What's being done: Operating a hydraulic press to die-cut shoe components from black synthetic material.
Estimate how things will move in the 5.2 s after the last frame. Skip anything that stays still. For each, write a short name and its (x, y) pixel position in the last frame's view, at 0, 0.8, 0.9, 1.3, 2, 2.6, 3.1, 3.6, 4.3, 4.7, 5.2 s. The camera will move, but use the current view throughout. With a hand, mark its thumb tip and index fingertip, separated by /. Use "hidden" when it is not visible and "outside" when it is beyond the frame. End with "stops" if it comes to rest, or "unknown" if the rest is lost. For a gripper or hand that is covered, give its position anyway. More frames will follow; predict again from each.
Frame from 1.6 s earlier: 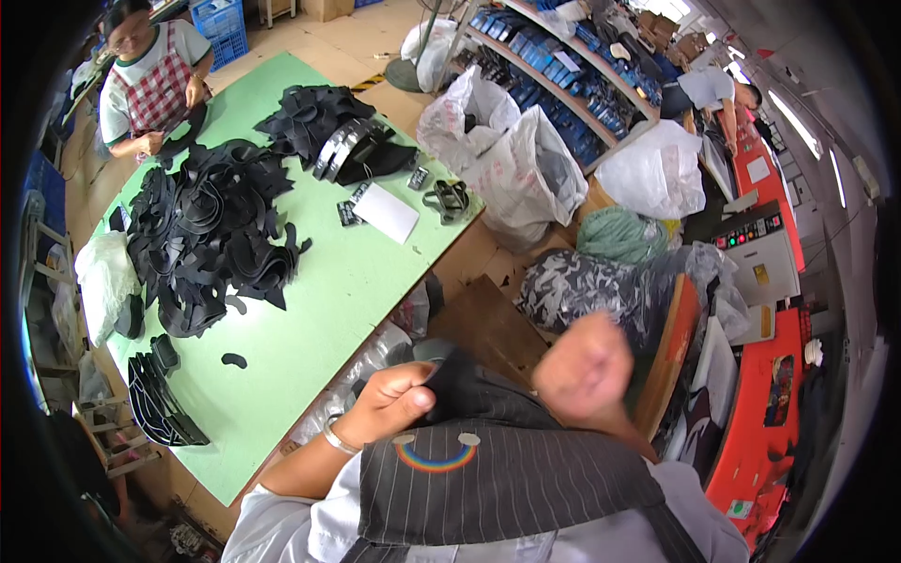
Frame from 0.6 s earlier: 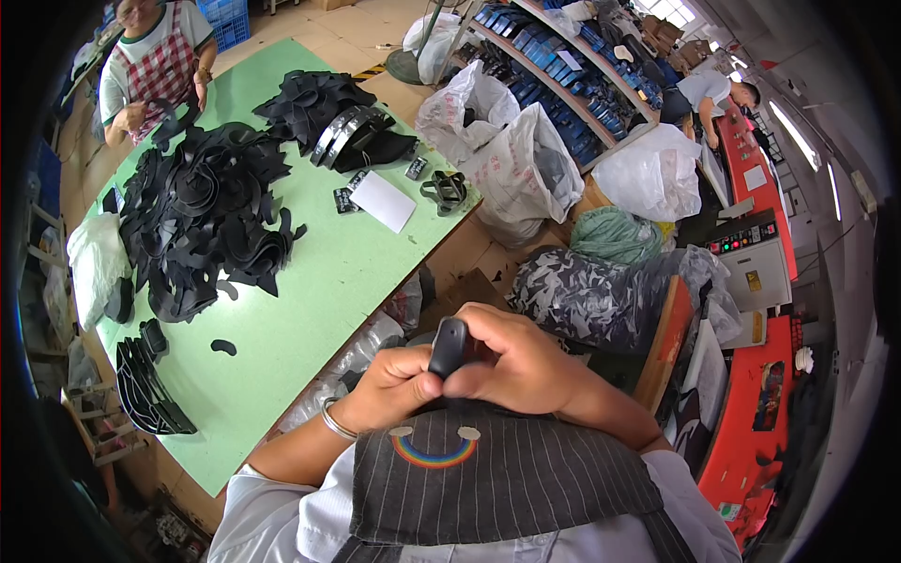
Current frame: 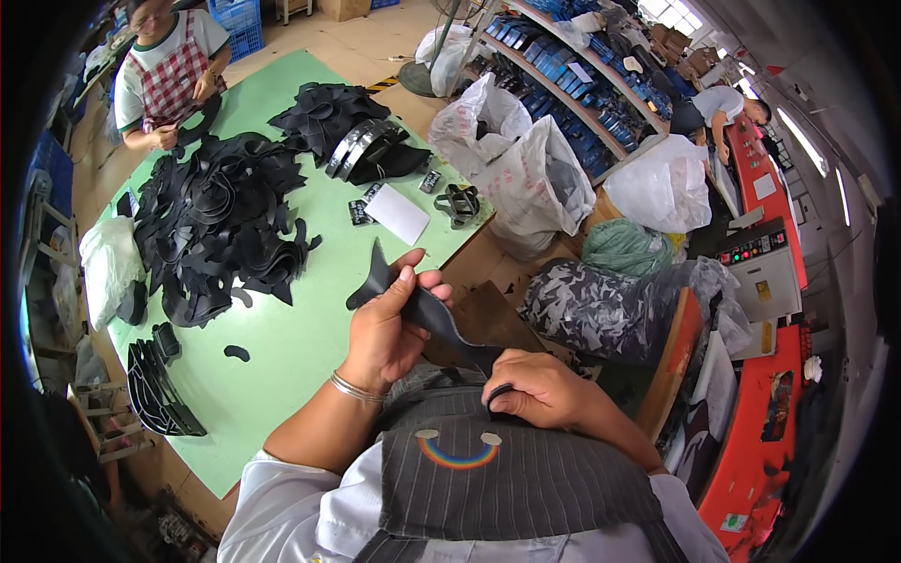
curved black cut shoe piece: (429, 312) (484, 346) (486, 358) (487, 374) (498, 395) (492, 392) (504, 379) (512, 367) (520, 354) (511, 361) (504, 352)
left hand: (405, 270)/(419, 254) (487, 336)/(497, 336) (479, 338)/(487, 340) (491, 342)/(480, 367) (493, 364)/(485, 390) (518, 353)/(484, 380) (528, 366)/(498, 368) (482, 327)/(509, 366) (529, 368)/(498, 373) (407, 240)/(429, 287) (502, 342)/(507, 349)
right hand: (489, 413)/(488, 397) (503, 331)/(518, 330) (511, 337)/(524, 340) (494, 364)/(515, 353) (503, 411)/(528, 404) (506, 402)/(501, 401) (503, 399)/(492, 388) (526, 374)/(494, 395) (522, 379)/(528, 401) (527, 395)/(522, 399) (520, 361)/(522, 361)

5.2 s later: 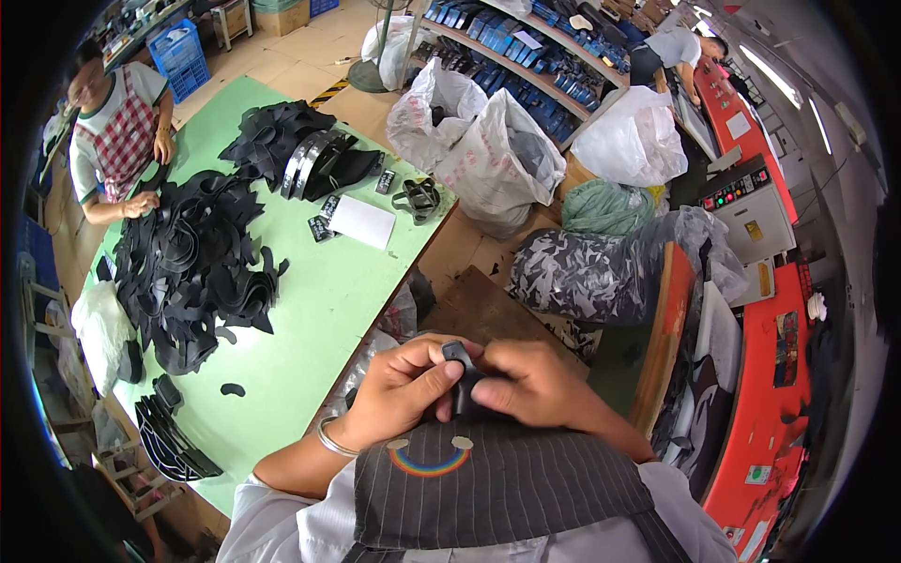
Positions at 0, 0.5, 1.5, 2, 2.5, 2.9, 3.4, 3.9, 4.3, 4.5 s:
curved black cut shoe piece: (460, 374) (459, 398) (428, 309) (397, 277) (419, 272) (456, 284) (453, 290) (446, 290) (444, 298) (438, 293)
left hand: (455, 367)/(462, 372) (455, 371)/(451, 374) (427, 327)/(428, 320) (384, 280)/(366, 239) (351, 352)/(341, 258) (319, 307)/(398, 308) (400, 333)/(412, 331) (406, 332)/(423, 325) (407, 329)/(424, 319) (418, 330)/(426, 314)
right hand: (476, 383)/(484, 378) (434, 347)/(455, 346) (533, 245)/(485, 252) (428, 360)/(418, 306) (495, 306)/(486, 309) (512, 308)/(503, 310) (550, 315)/(496, 301) (510, 323)/(489, 297) (497, 316)/(473, 300) (488, 315)/(467, 296)

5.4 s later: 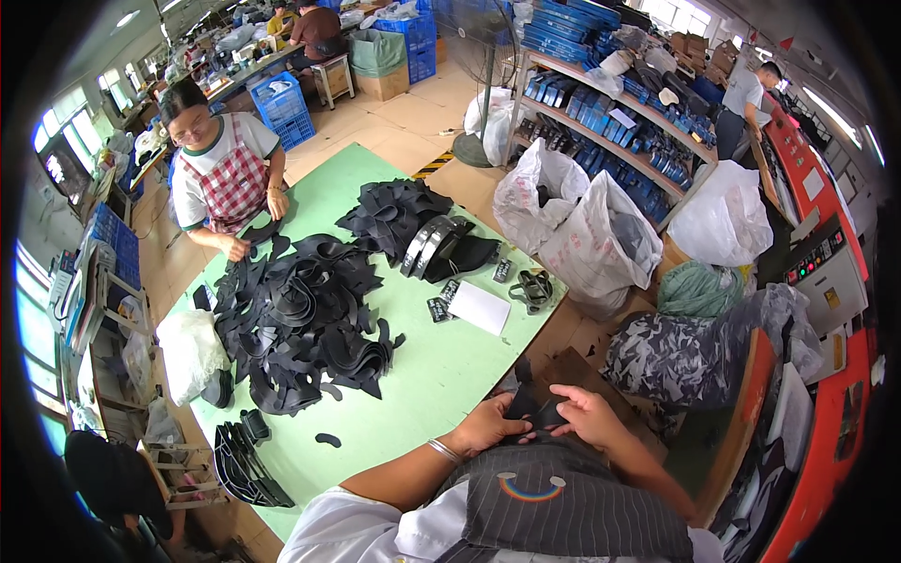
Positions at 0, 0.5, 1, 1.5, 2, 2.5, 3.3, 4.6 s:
curved black cut shoe piece: (532, 408) (390, 312) hidden hidden hidden hidden hidden hidden
large curved steel cutting die: hidden hidden hidden hidden (704, 560) (683, 560) (728, 524) (697, 485)
small kidney-shaped steel cutting die: hidden hidden hidden hidden (663, 522) (663, 522) hidden (713, 535)
left hand: (529, 424)/(533, 412) (387, 314)/(382, 308) (461, 392)/(460, 383) (447, 399)/(444, 402) (646, 419)/(638, 419) (735, 500)/(737, 497) (774, 470)/(773, 471) (784, 401)/(787, 390)
right hand: (560, 407)/(551, 391) (597, 441)/(595, 434) (585, 459)/(586, 452) (581, 466)/(585, 456) (687, 501)/(690, 490) outside (750, 531)/(742, 512) (714, 530)/(714, 532)

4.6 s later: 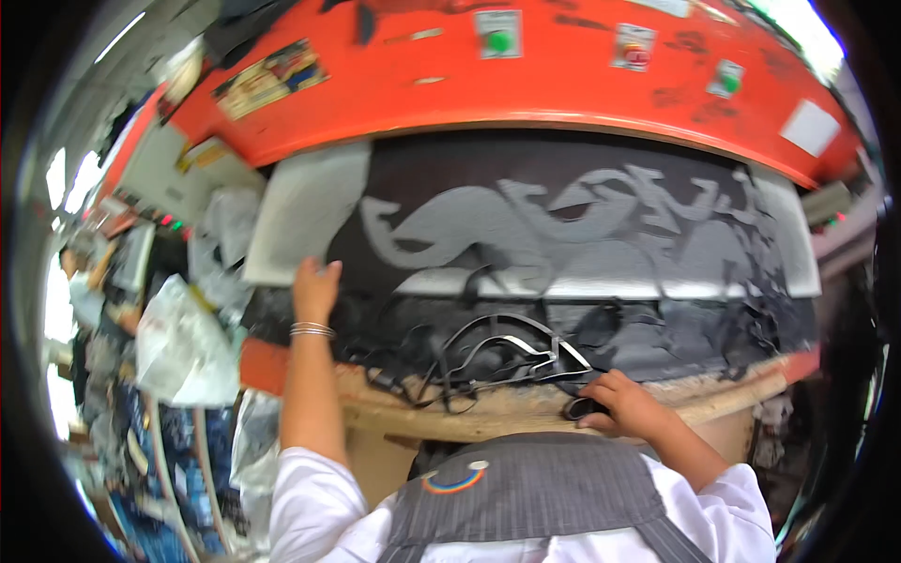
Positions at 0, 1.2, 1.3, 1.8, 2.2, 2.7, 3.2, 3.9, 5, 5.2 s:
medium three-lobed steel cutting die: (757, 331) (635, 338) (403, 285) (311, 250) (315, 245) (305, 244) (305, 244) hidden (409, 198) (511, 244)
large black synthetic sheet: (549, 211) (510, 211) stops
left hand: (315, 284)/(298, 281) (313, 270)/(311, 259) (308, 273)/(307, 263) (312, 275)/(299, 246) (324, 277)/(309, 248) (303, 266)/(279, 237) (557, 165)/(543, 172) (386, 389)/(382, 390) (332, 286)/(316, 269) (328, 291)/(313, 279)
right hand: (576, 425)/(575, 394) (641, 372)/(651, 345) (422, 335)/(429, 298) (350, 278)/(345, 242) (356, 277)/(351, 241) (370, 267)/(373, 208) (793, 118)/(797, 143) (732, 103)/(748, 95) (423, 230)/(432, 215) (529, 279)/(538, 270)

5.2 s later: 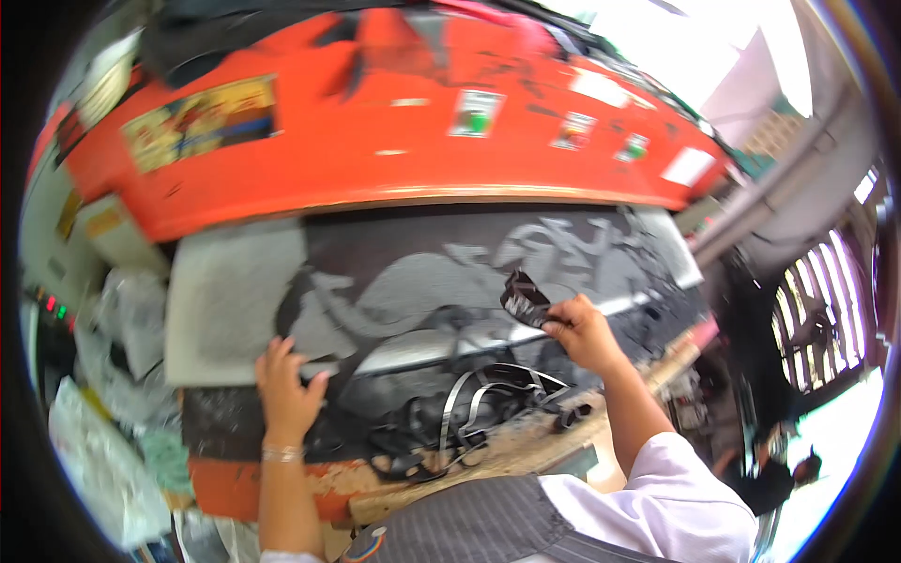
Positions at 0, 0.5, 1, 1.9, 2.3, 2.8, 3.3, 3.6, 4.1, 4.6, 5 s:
medium three-lobed steel cutting die: (527, 301) (626, 350) (641, 366) stops
large black synthetic sheet: (465, 274) (535, 255) (536, 251) (492, 270) (505, 259) (537, 257) (544, 270) (531, 271) (533, 283) (480, 282) (480, 282)
left hand: (323, 378)/(302, 366) (314, 385)/(299, 372) (381, 278)/(380, 242) (413, 254)/(406, 241) (380, 261)/(375, 237) (393, 322)/(391, 285) (464, 394)/(449, 363) (544, 320)/(531, 287) (522, 379)/(506, 359) (427, 448)/(412, 409) (373, 342)/(366, 317)
right hand: (549, 328)/(554, 319) (634, 363)/(639, 361) (635, 233)/(638, 230) (627, 216)/(636, 216) (626, 220)/(628, 221) (647, 252)/(649, 252) (683, 266)/(683, 264) (618, 282)/(614, 253) (629, 354)/(623, 331) (463, 442)/(444, 439) (455, 444)/(452, 436)

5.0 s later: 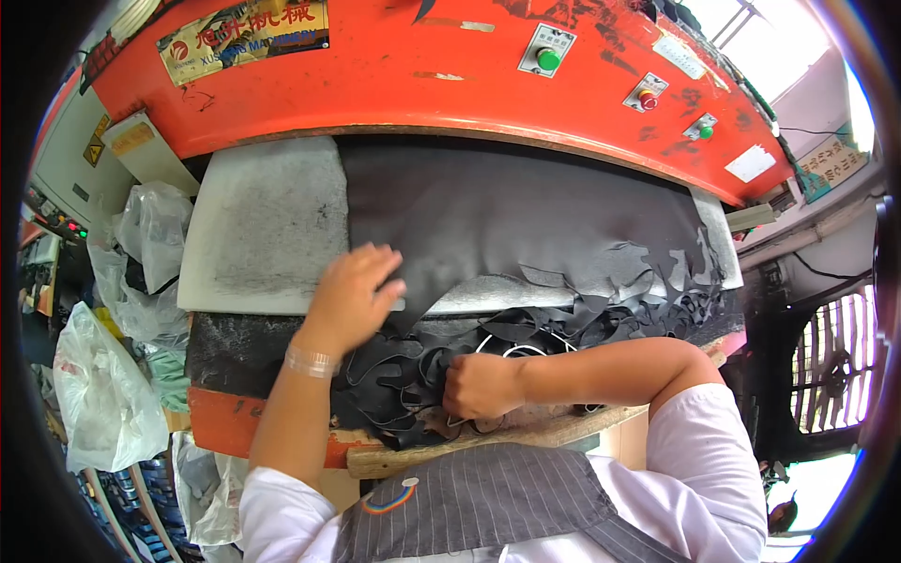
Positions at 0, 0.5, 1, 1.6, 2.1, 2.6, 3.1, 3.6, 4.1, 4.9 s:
large curved steel cutting die: (514, 366) (478, 268) (432, 241) (434, 237) (431, 235) (431, 235) (439, 268) (439, 268) (439, 268) (476, 215)
left hand: (398, 286)/(393, 257) (359, 247)/(350, 213) (350, 245)/(324, 203) (351, 229)/(333, 189) (348, 230)/(328, 190) (340, 228)/(326, 191) (694, 282)/(686, 282) (532, 442)/(521, 443) (513, 444)/(500, 449) (407, 296)/(391, 275)
right hand: (468, 410)/(466, 401) (557, 225)/(551, 194) (501, 228)/(500, 216) (480, 270)/(505, 243) (471, 275)/(497, 243) (478, 281)/(502, 234) (787, 224)/(783, 221) (813, 280)/(812, 262) (512, 335)/(486, 335) (539, 162)/(535, 149)

